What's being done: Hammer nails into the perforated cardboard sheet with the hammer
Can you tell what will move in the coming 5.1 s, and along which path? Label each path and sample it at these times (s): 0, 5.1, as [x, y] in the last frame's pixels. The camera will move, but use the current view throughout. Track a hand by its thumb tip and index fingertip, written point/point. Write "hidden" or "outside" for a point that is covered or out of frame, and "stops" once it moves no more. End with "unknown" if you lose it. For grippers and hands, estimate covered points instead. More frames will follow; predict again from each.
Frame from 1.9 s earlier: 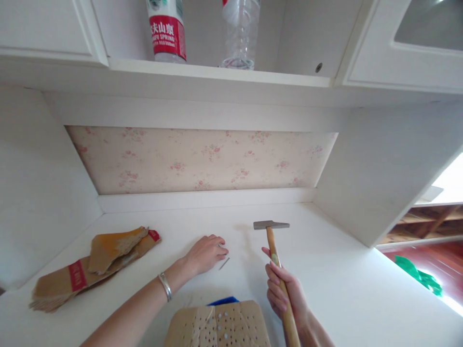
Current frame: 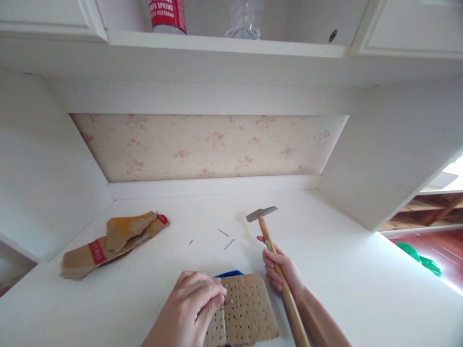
left hand: [221, 297]/[230, 297] [202, 298]/[215, 278]

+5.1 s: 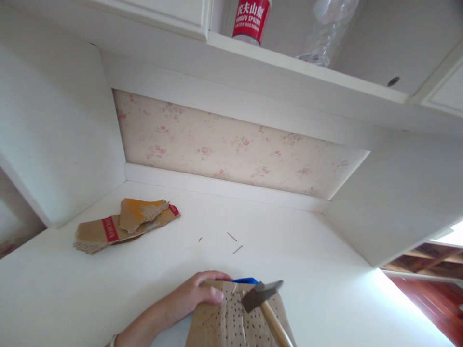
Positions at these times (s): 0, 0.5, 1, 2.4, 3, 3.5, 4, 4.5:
wooden-handled hammer: hidden [315, 266] [288, 256] [282, 264] stops
thin metal nail: [237, 249] [237, 249] [237, 249] [261, 284] [264, 302] [263, 302] hidden hidden
left hand: [219, 299]/[228, 280] [220, 299]/[229, 280] [217, 258]/[222, 275] [264, 265]/[256, 280] [265, 291]/[261, 302] [264, 291]/[263, 299] [269, 300]/[268, 307] [268, 300]/[264, 312]

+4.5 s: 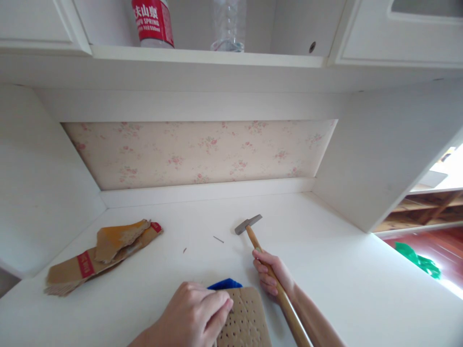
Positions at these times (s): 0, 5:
left hand: [229, 303]/[230, 316] [193, 277]/[181, 296]

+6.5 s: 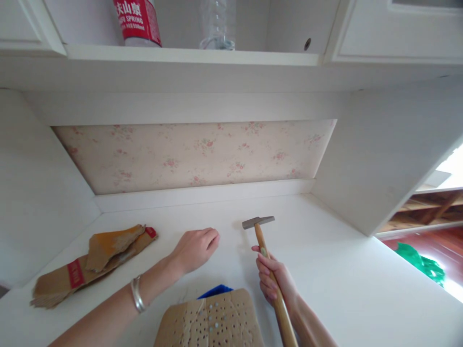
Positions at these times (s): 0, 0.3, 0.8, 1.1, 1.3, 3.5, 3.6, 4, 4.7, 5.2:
wooden-handled hammer: [267, 260] [267, 261] [268, 265] [268, 264] [267, 264] hidden hidden hidden [263, 250] [246, 251]
left hand: [217, 238]/[215, 247] [218, 280]/[216, 298] [217, 295]/[220, 306] [213, 302]/[216, 310] [215, 308]/[214, 319] [182, 282]/[169, 301] [182, 283]/[169, 302] [182, 283]/[169, 301] [184, 281]/[170, 301] [185, 277]/[173, 300]

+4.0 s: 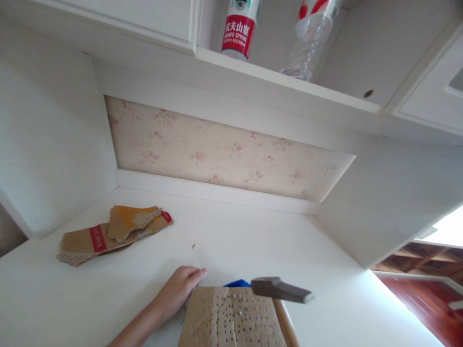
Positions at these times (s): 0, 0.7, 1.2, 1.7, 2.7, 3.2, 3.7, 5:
wooden-handled hammer: hidden [286, 255] [261, 254] [273, 252] [262, 258] [260, 258] [259, 258] [254, 264]

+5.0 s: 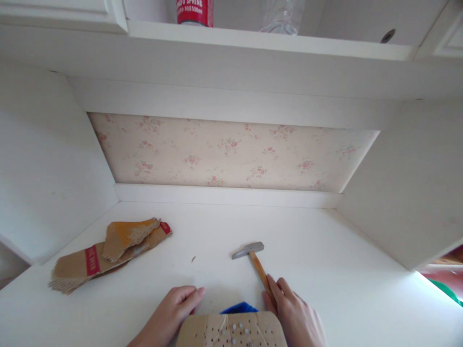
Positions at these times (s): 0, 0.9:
right hand: [270, 292]/[265, 280] [267, 274]/[273, 299]

